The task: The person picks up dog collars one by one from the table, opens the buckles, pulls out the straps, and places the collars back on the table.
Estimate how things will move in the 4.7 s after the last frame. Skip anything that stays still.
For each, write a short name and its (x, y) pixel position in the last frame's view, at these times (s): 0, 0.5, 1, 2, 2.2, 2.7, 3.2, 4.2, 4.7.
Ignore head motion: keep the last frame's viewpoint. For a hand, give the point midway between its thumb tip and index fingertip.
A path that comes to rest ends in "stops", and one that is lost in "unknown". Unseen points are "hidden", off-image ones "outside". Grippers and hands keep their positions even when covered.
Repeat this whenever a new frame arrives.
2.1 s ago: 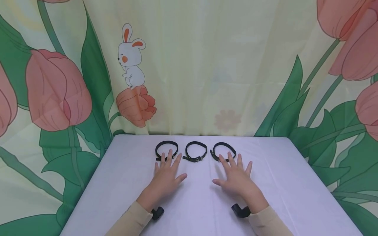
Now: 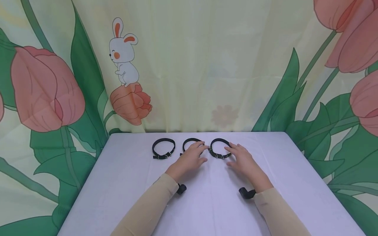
left hand: (210, 153) (213, 151) (215, 152) (217, 155) (216, 156) (218, 156) (218, 153) (217, 148) (216, 146)
right hand: (229, 156) (228, 154) (227, 155) (224, 157) (224, 158) (226, 155) (226, 152) (227, 148) (226, 147)

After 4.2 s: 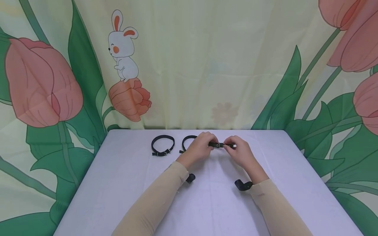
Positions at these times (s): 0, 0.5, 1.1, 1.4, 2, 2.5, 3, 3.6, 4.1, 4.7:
black dog collar: (221, 145) (219, 146) (218, 149) (217, 149) (213, 151) (211, 152) (211, 151) stops
right hand: (227, 146) (226, 145) (225, 143) (222, 145) (220, 147) stops

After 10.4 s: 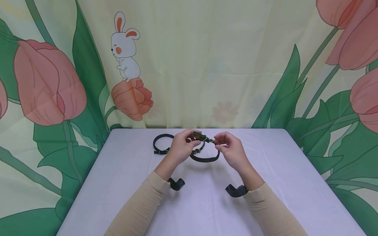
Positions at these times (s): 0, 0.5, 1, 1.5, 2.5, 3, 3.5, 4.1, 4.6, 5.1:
black dog collar: (205, 149) (204, 150) (204, 152) (203, 152) (201, 158) (198, 162) (196, 166) (193, 165) stops
left hand: (204, 138) (200, 139) (202, 141) (198, 142) (188, 140) (181, 141) (173, 142) (166, 145) (161, 148) (159, 148)
right hand: (217, 143) (216, 143) (211, 141) (214, 142) (217, 142) (219, 143) (220, 142) (224, 143) (227, 145) (229, 145)

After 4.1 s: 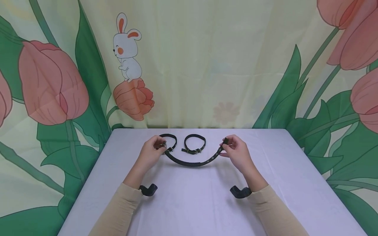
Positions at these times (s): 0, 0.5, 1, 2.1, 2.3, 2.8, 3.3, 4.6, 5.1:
left hand: (167, 145) (162, 148) (160, 148) (149, 152) (148, 153) (147, 155) (145, 156) (143, 141) (156, 137)
right hand: (225, 143) (228, 144) (230, 145) (233, 150) (234, 150) (234, 152) (237, 152) (239, 143) (233, 141)

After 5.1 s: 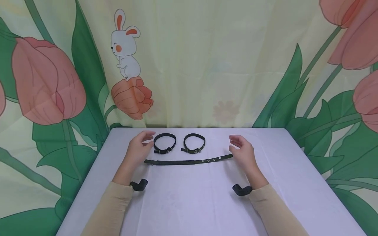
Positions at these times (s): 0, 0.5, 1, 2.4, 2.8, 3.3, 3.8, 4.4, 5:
left hand: (155, 137) (171, 139) (184, 142) (189, 148) (189, 149) (191, 150) (191, 151) (190, 150) (190, 146)
right hand: (233, 141) (222, 140) (214, 142) (203, 146) (201, 147) (200, 149) (199, 151) (199, 148) (199, 145)

